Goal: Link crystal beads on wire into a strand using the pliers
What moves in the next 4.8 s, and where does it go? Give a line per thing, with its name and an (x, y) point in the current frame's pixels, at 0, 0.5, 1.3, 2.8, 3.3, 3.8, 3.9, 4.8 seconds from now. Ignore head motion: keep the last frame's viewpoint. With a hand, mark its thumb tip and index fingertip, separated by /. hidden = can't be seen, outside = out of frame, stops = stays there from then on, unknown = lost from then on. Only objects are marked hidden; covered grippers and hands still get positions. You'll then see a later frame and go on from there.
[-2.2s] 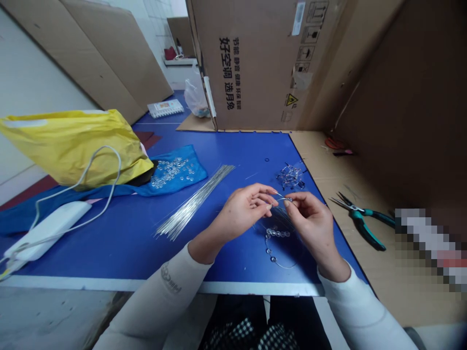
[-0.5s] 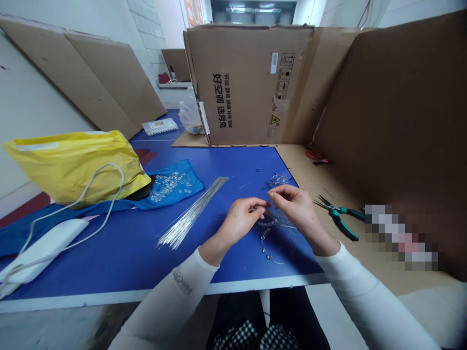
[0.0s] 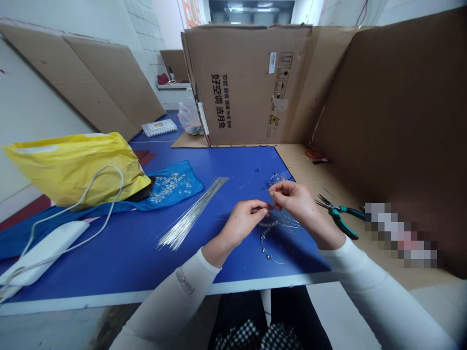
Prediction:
green-handled needle-nose pliers: (336, 211) (336, 211) (335, 209) (292, 187) (293, 185) (290, 183) (290, 182) (286, 186)
right hand: (271, 193)/(269, 194) (272, 191)/(272, 192) (322, 210)/(322, 198) (282, 200)/(280, 198) (283, 199)/(281, 197) (280, 199)/(279, 194) (280, 199)/(278, 193) (282, 203)/(278, 201)

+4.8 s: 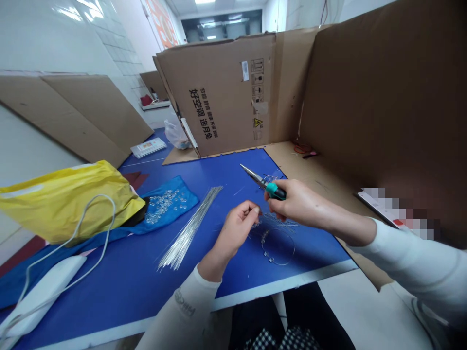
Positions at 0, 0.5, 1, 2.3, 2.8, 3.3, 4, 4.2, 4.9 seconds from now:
green-handled needle-nose pliers: (271, 189) (266, 191) (262, 196) (294, 221) (291, 218) (293, 219) (294, 221) (295, 222) (294, 226)
crystal bead strand on wire: (261, 224) (257, 231) (256, 241) (260, 244) (260, 247) (261, 247) (262, 249) (262, 247) (260, 234)
right hand: (273, 205)/(269, 204) (269, 206)/(264, 204) (267, 210)/(265, 211) (289, 227)/(288, 215) (288, 224)/(286, 210) (289, 224)/(288, 209) (289, 227)/(292, 217) (289, 229)/(294, 221) (286, 230)/(291, 228)

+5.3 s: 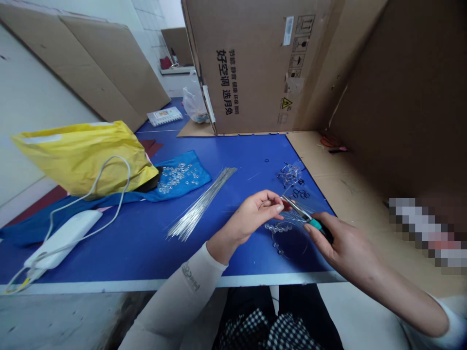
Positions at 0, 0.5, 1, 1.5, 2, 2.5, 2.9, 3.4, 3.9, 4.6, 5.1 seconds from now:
green-handled needle-nose pliers: (315, 224) (318, 229) (316, 228) (321, 227) (321, 231) (323, 234) (321, 236) (322, 237) (318, 236) (319, 231) (329, 221)
crystal bead strand on wire: (277, 227) (267, 241) (268, 239) (259, 247) (253, 250) (252, 250) (252, 250) (257, 247) (258, 243) (267, 238) (272, 227)
left hand: (286, 207)/(282, 206) (283, 208)/(281, 207) (284, 205)/(283, 210) (284, 214)/(283, 219) (284, 220)/(282, 227) (285, 224)/(282, 229) (284, 225)/(283, 230) (287, 220)/(284, 224) (286, 219)/(283, 221) (284, 210)/(285, 213) (282, 205)/(284, 209)
right hand: (306, 226)/(309, 227) (308, 231)/(313, 229) (308, 230)/(312, 229) (314, 236)/(310, 220) (315, 239)/(310, 221) (316, 244)/(311, 227) (313, 245)/(311, 231) (313, 243)/(315, 238) (310, 242)/(311, 235) (313, 234)/(309, 237) (321, 224)/(320, 218)

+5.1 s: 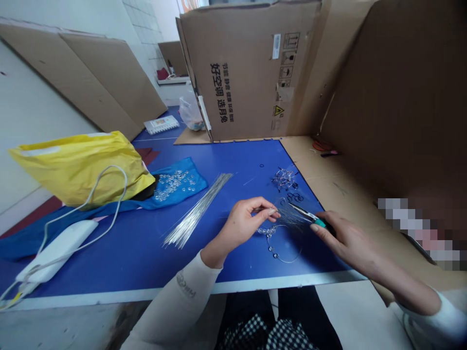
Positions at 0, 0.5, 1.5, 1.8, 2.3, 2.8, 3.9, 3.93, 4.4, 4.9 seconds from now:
green-handled needle-nose pliers: (319, 223) (341, 210) (343, 211) (343, 211) (343, 211) (343, 211) (343, 211) (343, 211) (344, 212) (347, 215)
crystal bead strand on wire: (266, 231) (260, 228) (262, 231) (261, 226) (263, 231) (263, 232) (259, 231) (259, 231) (257, 229) (253, 221)
left hand: (274, 210)/(277, 213) (265, 198)/(265, 200) (265, 200)/(267, 205) (266, 201)/(266, 205) (271, 205)/(273, 204) (265, 203)/(266, 202) (262, 195)/(262, 202) (261, 195)/(261, 202) (259, 193)/(262, 190) (258, 192)/(262, 184)
right hand: (313, 226)/(313, 221) (336, 213)/(340, 209) (271, 203)/(268, 204) (272, 202)/(263, 197) (274, 196)/(266, 193) (272, 199)/(269, 198) (280, 197)/(277, 198) (283, 198)/(281, 199) (350, 233)/(352, 223) (350, 224)/(353, 221)

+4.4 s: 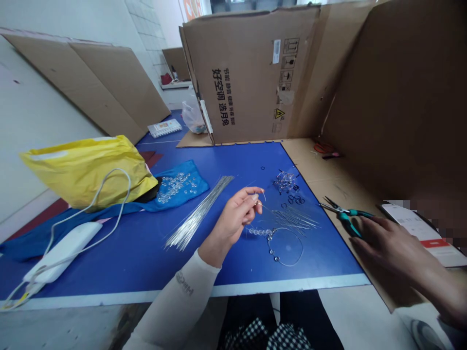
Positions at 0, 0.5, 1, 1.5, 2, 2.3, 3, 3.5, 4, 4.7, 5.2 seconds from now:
green-handled needle-nose pliers: (346, 215) (349, 218) (288, 232) (274, 228) (273, 227) (274, 228) (273, 228) (275, 226) (276, 228) (281, 222) (277, 227)
crystal bead strand on wire: (258, 231) (254, 224) (254, 220) (256, 217) (257, 217) (256, 217) (257, 218) (259, 220) (257, 221) (261, 225) (261, 225)
left hand: (259, 196)/(263, 192) (258, 195)/(262, 186) (254, 193)/(256, 184) (253, 195)/(254, 184) (254, 197)/(256, 185) (253, 196)/(254, 184) (254, 197)/(255, 185) (255, 196)/(255, 191) (257, 195)/(258, 201) (258, 197)/(263, 206) (255, 197)/(261, 206)
right hand: (353, 236)/(355, 226) (353, 227)/(356, 224) (288, 236)/(283, 230) (272, 232)/(268, 228) (272, 229)/(265, 235) (272, 230)/(265, 233) (271, 231)/(265, 234) (273, 232)/(270, 226) (273, 234)/(275, 224) (274, 229)/(279, 217) (270, 234)/(276, 223)

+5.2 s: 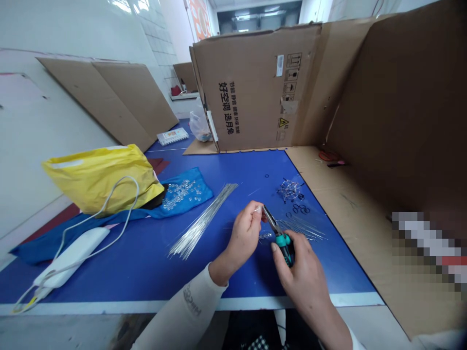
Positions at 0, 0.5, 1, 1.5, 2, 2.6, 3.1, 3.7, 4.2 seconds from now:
green-handled needle-nose pliers: (282, 239) (281, 241) (283, 241) (283, 243) (291, 249) (288, 254) (287, 264) (297, 252) (346, 229)
crystal bead strand on wire: (266, 235) (264, 241) (263, 229) (263, 238) (260, 240) (262, 243) (266, 248) (267, 249) (259, 243)
left hand: (260, 207)/(266, 216) (261, 207)/(266, 216) (261, 207)/(264, 220) (261, 207)/(264, 219) (268, 217)/(270, 223) (269, 220)/(272, 226) (266, 219)/(271, 226) (264, 209)/(266, 224) (262, 203)/(264, 219)
right hand: (275, 245)/(281, 234) (275, 247)/(278, 238) (277, 247)/(280, 237) (277, 249)/(280, 238) (286, 256)/(287, 245) (283, 259)/(279, 266) (291, 259)/(275, 272) (299, 254)/(288, 264) (339, 232)/(351, 230)

